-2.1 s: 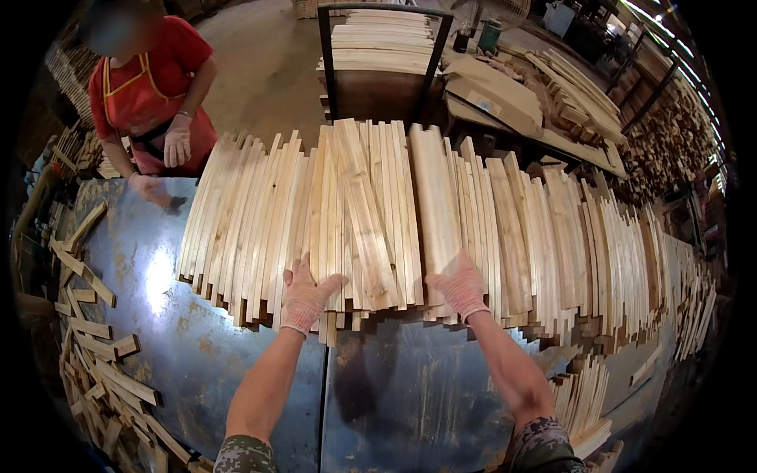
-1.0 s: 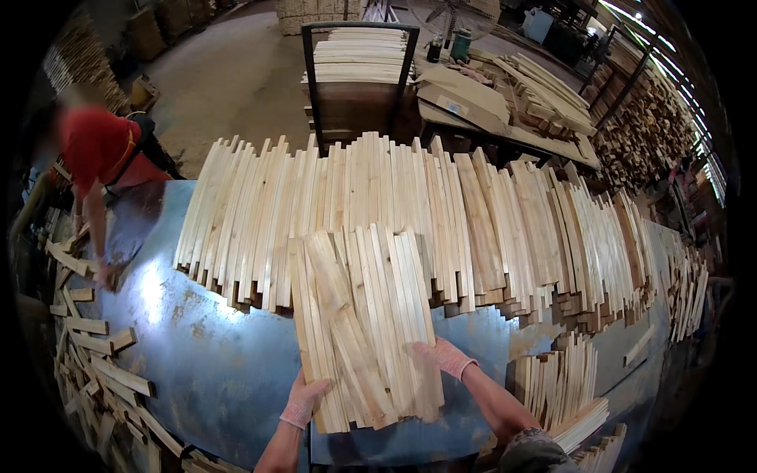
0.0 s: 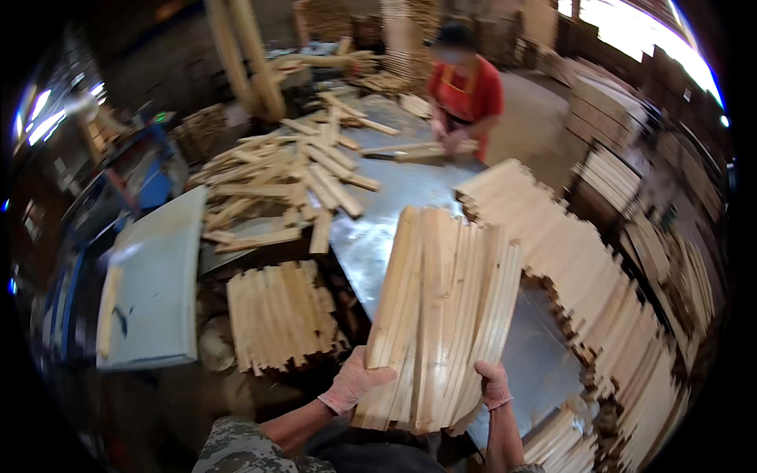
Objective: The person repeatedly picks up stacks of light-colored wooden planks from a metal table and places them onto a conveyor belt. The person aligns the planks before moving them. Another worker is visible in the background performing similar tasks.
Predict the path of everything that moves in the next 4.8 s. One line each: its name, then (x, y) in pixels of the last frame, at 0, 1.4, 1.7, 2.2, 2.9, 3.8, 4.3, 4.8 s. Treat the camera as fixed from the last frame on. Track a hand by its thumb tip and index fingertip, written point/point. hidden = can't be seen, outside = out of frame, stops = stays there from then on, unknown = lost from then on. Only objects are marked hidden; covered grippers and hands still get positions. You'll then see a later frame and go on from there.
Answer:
stack of pale wooden planks: (442, 317) (131, 314) (124, 292) (117, 283) (128, 287) (143, 293) (122, 299) (119, 301)
single wide wooden plank: (435, 313) (136, 320) (128, 299) (133, 278) (124, 287) (89, 309) (115, 312) (106, 305)
left hand: (395, 373)/(384, 355) (133, 334)/(133, 338) (126, 309)/(118, 305) (137, 306)/(132, 291) (120, 299)/(124, 294) (85, 322)/(89, 312) (111, 320)/(116, 318) (105, 322)/(108, 318)
right hand: (479, 365)/(475, 351) (153, 315)/(169, 310) (147, 293)/(159, 290) (142, 288)/(155, 287) (143, 286)/(156, 286) (153, 282)/(168, 282) (144, 296)/(158, 299) (143, 295)/(157, 301)

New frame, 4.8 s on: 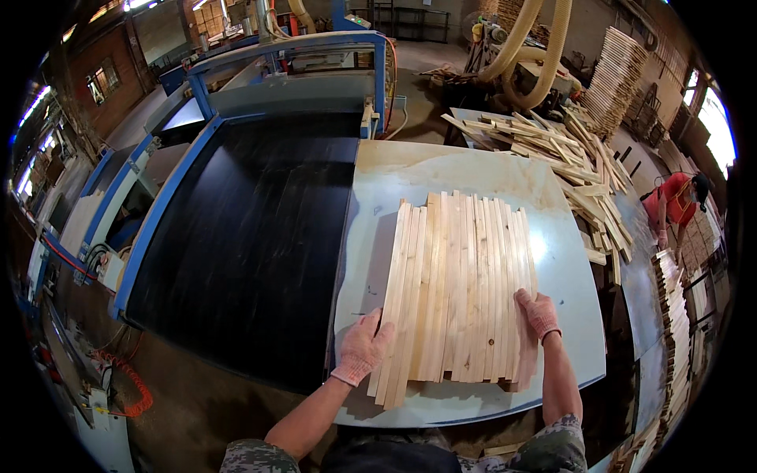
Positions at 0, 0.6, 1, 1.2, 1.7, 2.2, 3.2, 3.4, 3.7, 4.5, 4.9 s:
stack of pale wooden planks: (455, 290) (325, 275) (212, 257) (203, 252) (168, 245) (168, 245) (201, 250) (185, 248) (173, 235) hidden hidden
single wide wooden plank: (392, 284) (276, 276) (188, 261) (175, 253) (146, 244) (129, 276) (268, 252) (246, 251) (218, 240) hidden hidden
small bundle of wooden strips: (406, 303) (278, 287) (182, 265) (175, 259) (147, 256) (147, 256) (183, 262) (172, 252) (152, 241) hidden hidden
left hand: (390, 324)/(385, 310) (272, 304)/(268, 291) (179, 274)/(186, 274) (170, 271)/(177, 274) (131, 265)/(133, 263) (111, 258)/(114, 258) (172, 271)/(172, 265) (170, 288)/(157, 271) (154, 302)/(153, 290) (395, 465)/(400, 464) outside
right hand: (520, 291)/(526, 299) (407, 286)/(420, 283) (281, 270)/(302, 266) (264, 264)/(286, 262) (217, 248)/(229, 207) (173, 288)/(183, 285) (262, 270)/(275, 267) (239, 268)/(254, 269) (209, 257)/(228, 254) outside outside

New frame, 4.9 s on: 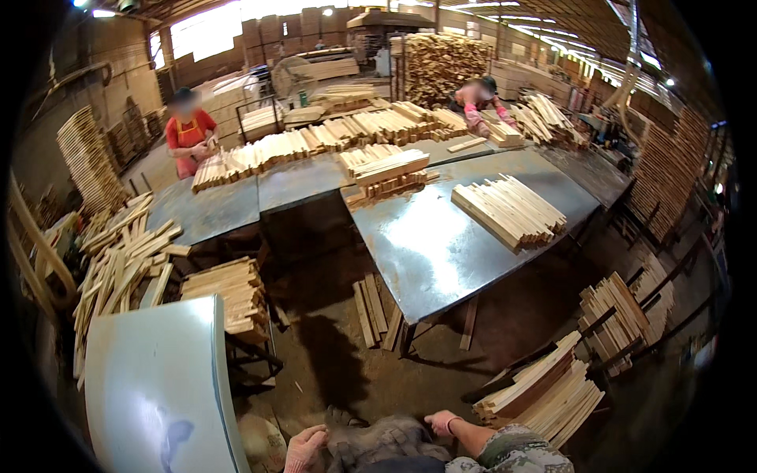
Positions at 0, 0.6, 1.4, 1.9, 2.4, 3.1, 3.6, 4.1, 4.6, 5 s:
wide stack of pale wooden planks: (287, 144) (287, 144) (287, 144) (287, 144) (287, 144) (269, 148) (272, 149) (275, 163) (280, 184) (279, 184)
left hand: (324, 434)/(328, 427) (299, 310)/(299, 311) (286, 222)/(284, 230) (284, 208)/(284, 216) (262, 175)/(256, 181) (253, 177)/(247, 185) (252, 179)/(246, 185) (254, 198)/(247, 203) (256, 221)/(247, 227) (249, 209)/(241, 214)
right hand: (425, 423)/(429, 427) (385, 360)/(386, 370) (335, 243)/(336, 246) (307, 206)/(309, 214) (305, 168)/(316, 166) (306, 163)/(312, 165) (306, 161)/(311, 164) (312, 178)/(318, 181) (320, 201)/(328, 203) (318, 180)/(324, 179)

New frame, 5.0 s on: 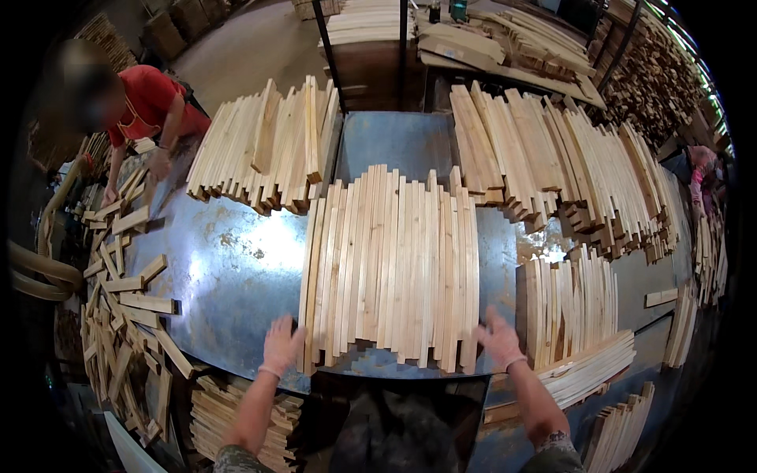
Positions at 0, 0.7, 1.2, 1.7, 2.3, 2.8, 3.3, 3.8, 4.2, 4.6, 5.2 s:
wide stack of pale wooden planks: (390, 270) (393, 302) (398, 365) (356, 403) outside outside outside outside hidden hidden hidden
left hand: (308, 334)/(292, 323) (321, 322)/(308, 303) (331, 391)/(333, 376) (298, 457)/(298, 439) outside unknown
right hand: (476, 330)/(488, 312) (477, 326)/(486, 309) (485, 379)/(479, 369) (460, 395)/(448, 382) outside/(264, 471) outside outside outside unknown

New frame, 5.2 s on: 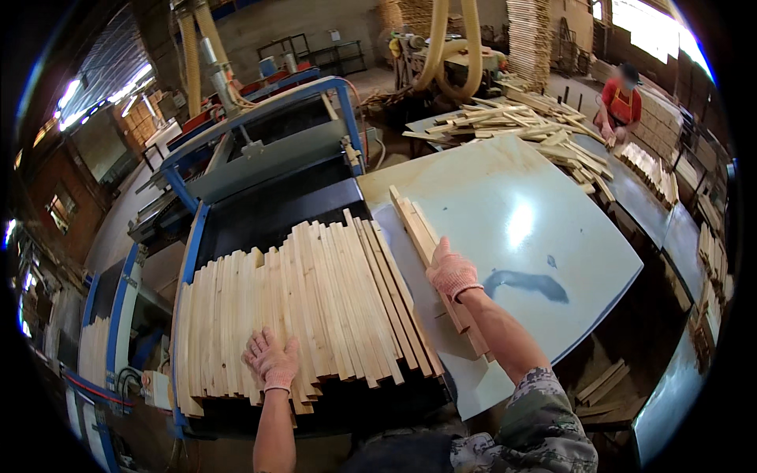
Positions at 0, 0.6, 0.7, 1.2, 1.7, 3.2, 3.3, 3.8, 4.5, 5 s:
few narrow wooden strips: (435, 266) (453, 263) (453, 263) (453, 263) (453, 263) (453, 263) (453, 263) (453, 263) hidden hidden
single narrow wooden strip: hidden (416, 285) (423, 288) (447, 274) (432, 290) (436, 277) (436, 277) (436, 277) hidden hidden
left hand: (294, 340)/(262, 329) (255, 347)/(227, 334) (220, 355)/(191, 346) (168, 382)/(142, 372) (166, 389)/(140, 372) (358, 420)/(363, 427) (363, 419)/(368, 427) (404, 420)/(405, 421) (515, 389)/(511, 395) (562, 359)/(554, 364)
right hand: (432, 271)/(449, 240) (403, 287)/(416, 272) (411, 286)/(419, 272) (439, 275)/(437, 253) (431, 301)/(436, 282) (411, 385)/(419, 355) (407, 403)/(414, 374) outside (523, 470)/(518, 471) (572, 450)/(570, 453)

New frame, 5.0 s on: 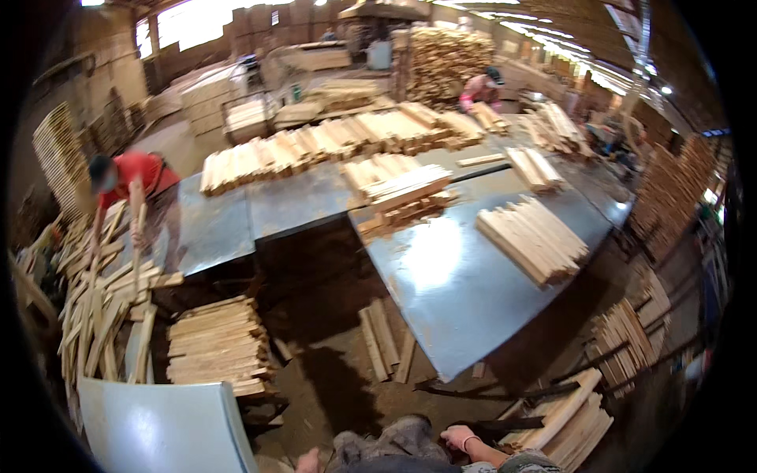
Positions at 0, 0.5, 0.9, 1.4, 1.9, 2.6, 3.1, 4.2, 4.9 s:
stack of planks with wide boards: (290, 150) (290, 150) (290, 150) (290, 150) (285, 152) (284, 159) (283, 162) (288, 184) (302, 205)
left hand: (324, 445)/(328, 450) (312, 374)/(317, 382) (288, 314)/(291, 321) (281, 224)/(281, 230) (259, 185)/(252, 192) (254, 186)/(251, 194) (255, 187)/(252, 193) (258, 201)/(251, 210) (271, 225)/(264, 235)
right hand: (449, 438)/(451, 440) (412, 385)/(410, 385) (372, 297)/(375, 300) (330, 233)/(335, 238) (321, 183)/(332, 179) (325, 176)/(331, 175) (330, 176)/(333, 177) (337, 188)/(340, 194) (348, 207)/(359, 214)

